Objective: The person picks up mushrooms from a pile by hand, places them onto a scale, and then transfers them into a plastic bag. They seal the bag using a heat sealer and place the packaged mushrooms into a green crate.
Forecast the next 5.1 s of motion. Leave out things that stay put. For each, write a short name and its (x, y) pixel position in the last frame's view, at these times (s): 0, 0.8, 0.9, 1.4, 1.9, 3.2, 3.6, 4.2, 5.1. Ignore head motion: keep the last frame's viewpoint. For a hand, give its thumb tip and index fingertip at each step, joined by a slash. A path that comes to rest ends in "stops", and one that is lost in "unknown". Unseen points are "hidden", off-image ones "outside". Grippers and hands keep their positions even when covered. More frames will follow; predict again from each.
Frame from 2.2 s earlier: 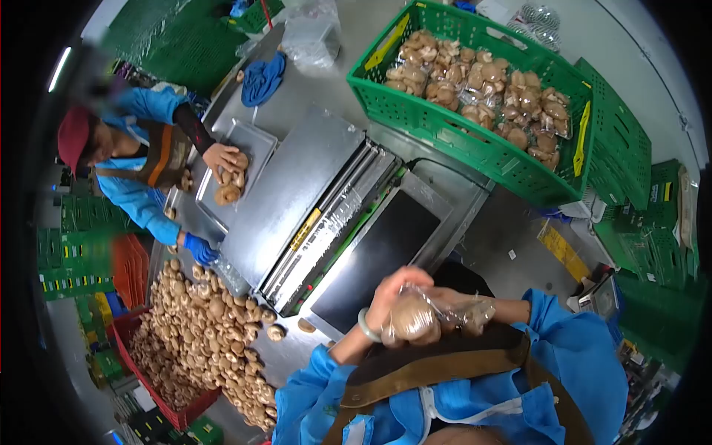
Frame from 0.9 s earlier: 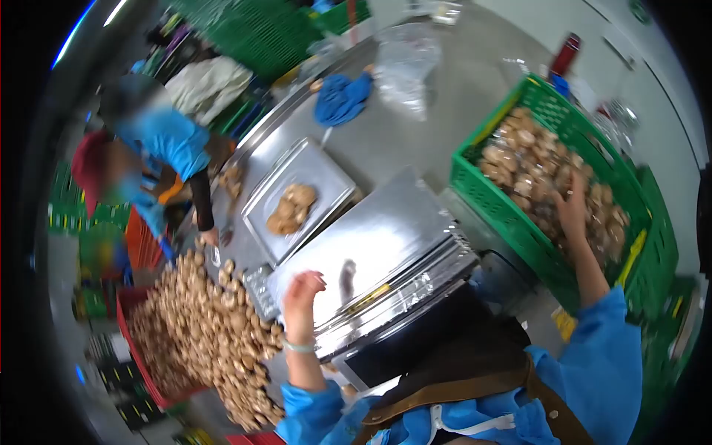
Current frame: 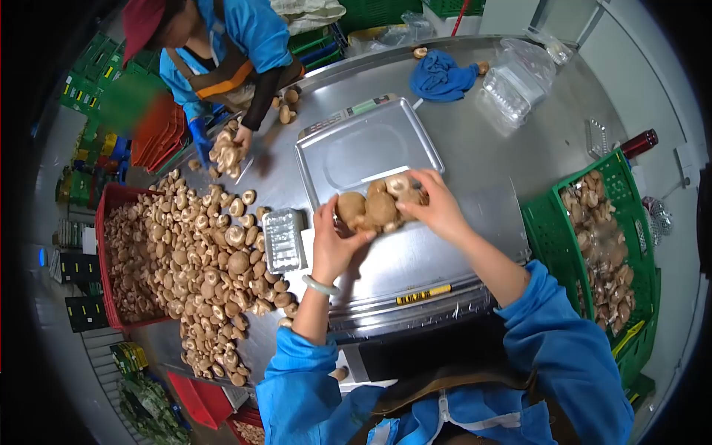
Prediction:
clear tray of mushrooms: (378, 207) (406, 266) (406, 266) (406, 266) (413, 308) (466, 367) (482, 410) (517, 411) (594, 277)
clear cling film: (428, 315) (416, 310) (417, 308) (390, 234) (412, 300) (453, 303) stops
left hand: (371, 235)/(335, 197) (361, 325)/(351, 328) (359, 317)/(351, 322) (329, 233)/(331, 237) (374, 291)/(374, 288) (407, 350)/(406, 349) (494, 385)/(501, 371) (532, 406)/(541, 394) (477, 340)/(482, 326)
right hand: (401, 205)/(409, 174) (479, 299)/(490, 298) (473, 296)/(481, 297) (454, 203)/(452, 207) (438, 280)/(440, 274) (522, 355)/(525, 354) (479, 399)/(476, 394) (546, 428)/(553, 395) (611, 298)/(624, 289)

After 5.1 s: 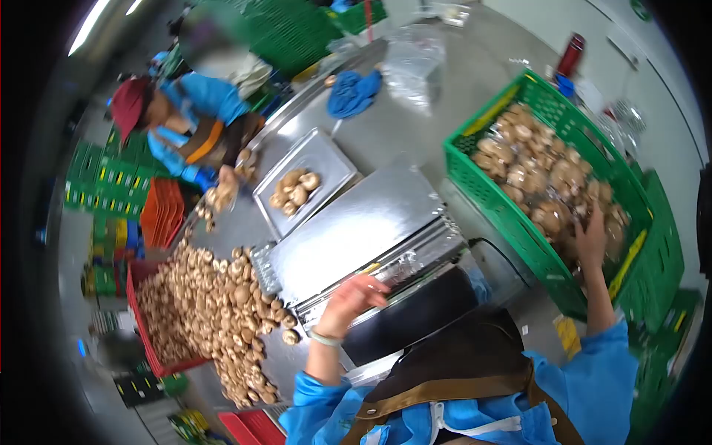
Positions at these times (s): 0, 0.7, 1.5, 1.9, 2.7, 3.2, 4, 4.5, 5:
clear tray of mushrooms: (294, 190) (295, 190) (324, 253) (324, 253) (339, 274) (331, 310) (393, 336) (433, 327) (463, 401)
clear cling film: (400, 267) (400, 267) (400, 267) (366, 289) (341, 261) (338, 299) (384, 277) stops
left hand: (360, 291)/(374, 281) (293, 207)/(269, 194) (309, 291)/(277, 273) (317, 310)/(314, 315) (307, 261)/(309, 257) (287, 309)/(298, 314) (351, 345)/(347, 349) (394, 313)/(398, 301) (461, 392)/(472, 376)
right hand: (575, 221)/(588, 205) (295, 174)/(305, 161) (365, 242)/(369, 217) (398, 265)/(408, 263) (341, 239)/(347, 237) (344, 274)/(358, 277) (429, 307)/(433, 302) (476, 308)/(481, 305) (468, 407)/(465, 403)

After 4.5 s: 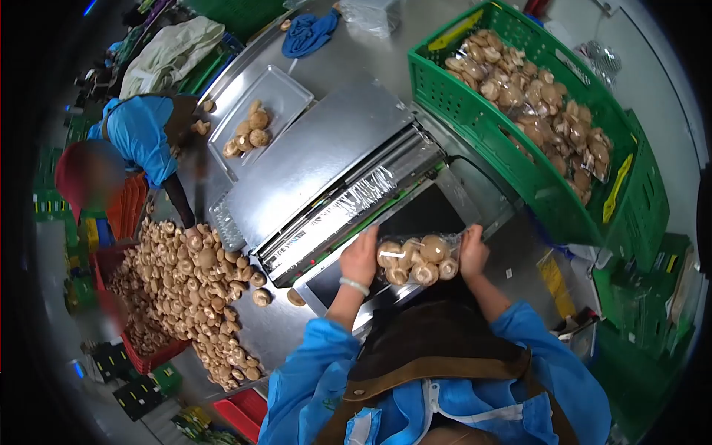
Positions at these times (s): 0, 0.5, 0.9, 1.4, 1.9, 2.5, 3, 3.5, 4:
clear tray of mushrooms: (417, 259) (475, 340) (466, 289) (556, 169) (562, 154) stops
clear tray of mushrooms: (247, 130) (247, 130) (247, 130) (247, 130) (247, 130) (249, 134) (299, 172) (294, 166) (284, 160)
left hand: (370, 245)/(374, 228) (473, 320)/(484, 296) (505, 290)/(512, 281) (474, 220)/(478, 217) (232, 166)/(231, 163) (245, 140)/(223, 140) (295, 193)/(259, 174) (309, 193)/(267, 167) (301, 177)/(279, 155)
right hand: (463, 234)/(468, 229) (482, 343)/(475, 340) (520, 318)/(506, 252) (577, 157)/(573, 168) (542, 108)/(546, 93) (253, 134)/(247, 98) (308, 187)/(306, 127) (314, 177)/(293, 133) (305, 166)/(289, 138)

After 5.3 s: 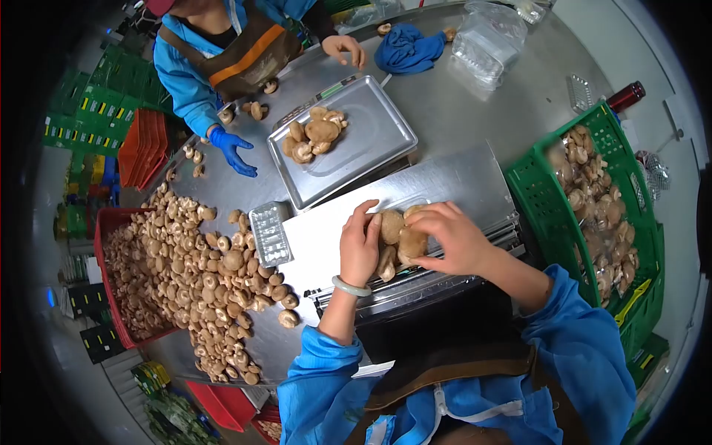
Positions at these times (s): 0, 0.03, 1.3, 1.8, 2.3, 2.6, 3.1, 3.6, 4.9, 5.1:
clear tray of mushrooms: (398, 237) (399, 238) (391, 250) (391, 250) (396, 243) (402, 273) (434, 349) (430, 330) (526, 385) (609, 324)
clear cling film: (417, 287) (417, 287) (417, 287) (410, 283) (390, 230) (401, 267) (413, 318) (419, 268) stops
left hand: (380, 220)/(378, 206) (381, 220)/(379, 208) (314, 284)/(311, 282) (313, 318)/(317, 326) (351, 230)/(350, 227) (358, 273)/(361, 274) (390, 346)/(390, 350) (388, 345)/(382, 346) (564, 379)/(576, 363) (609, 320)/(618, 308)
right hand: (418, 258)/(410, 219) (416, 259)/(408, 223) (474, 241)/(482, 220) (509, 256)/(507, 266) (414, 210)/(416, 207) (426, 252)/(430, 248) (462, 331)/(472, 333) (478, 318)/(482, 312) (558, 417)/(576, 378) (641, 343)/(653, 319)

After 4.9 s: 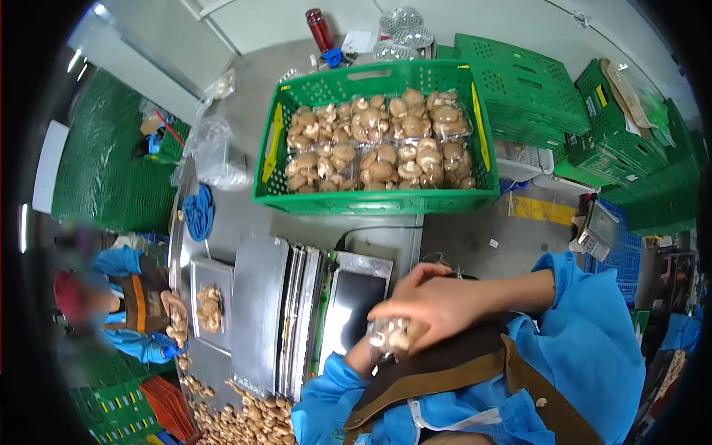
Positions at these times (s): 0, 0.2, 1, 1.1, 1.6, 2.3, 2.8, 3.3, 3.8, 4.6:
clear tray of mushrooms: (395, 334) (449, 184) (442, 164) (431, 163) (444, 157) (461, 150) stops
clear tray of mushrooms: (209, 308) (209, 308) (209, 308) (209, 308) (209, 309) (239, 328) (241, 342) (241, 342) (283, 329) (343, 356)
clear cling film: (306, 323) (306, 323) (306, 323) (306, 323) (306, 323) (306, 323) (307, 338) (269, 341) (275, 321) (313, 354)
left hand: (430, 292)/(436, 262) (425, 192)/(425, 170) (406, 189)/(410, 161) (369, 195)/(368, 166) (203, 323)/(194, 333) (246, 340)/(226, 337) (267, 390)/(267, 394) (229, 401)/(234, 401) (249, 347)/(249, 345) (305, 380)/(316, 378)
right hand: (423, 343)/(385, 302) (452, 164)/(453, 122) (446, 175)/(447, 156) (437, 170)/(440, 152) (216, 290)/(206, 271) (247, 327)/(231, 303) (279, 298)/(274, 283) (236, 301)/(246, 304) (245, 311)/(249, 306) (305, 339)/(319, 331)

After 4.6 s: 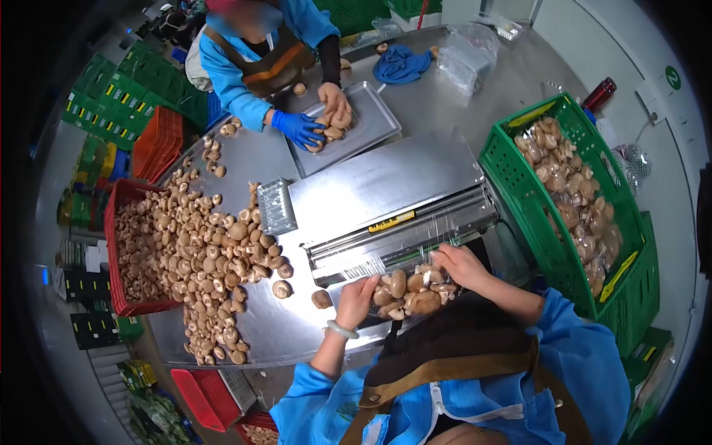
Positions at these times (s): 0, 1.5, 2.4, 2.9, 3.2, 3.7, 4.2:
clear tray of mushrooms: (413, 291) (493, 346) (549, 125) stops
clear tray of mushrooms: (329, 126) (329, 126) (329, 126) (328, 127) (331, 121) (377, 181) (375, 187)
clear cling film: (389, 261) (404, 240) stops
left hand: (374, 276)/(376, 284) (516, 338)/(529, 325) (353, 155)/(354, 156) (317, 138)/(297, 128) (325, 138)/(305, 124) (349, 189)/(343, 179) (348, 199)/(343, 184)
right hand: (433, 253)/(443, 259) (508, 328)/(505, 316) (564, 125)/(569, 129) (378, 115)/(380, 99) (350, 121)/(352, 104) (399, 189)/(402, 162) (395, 198)/(394, 163)

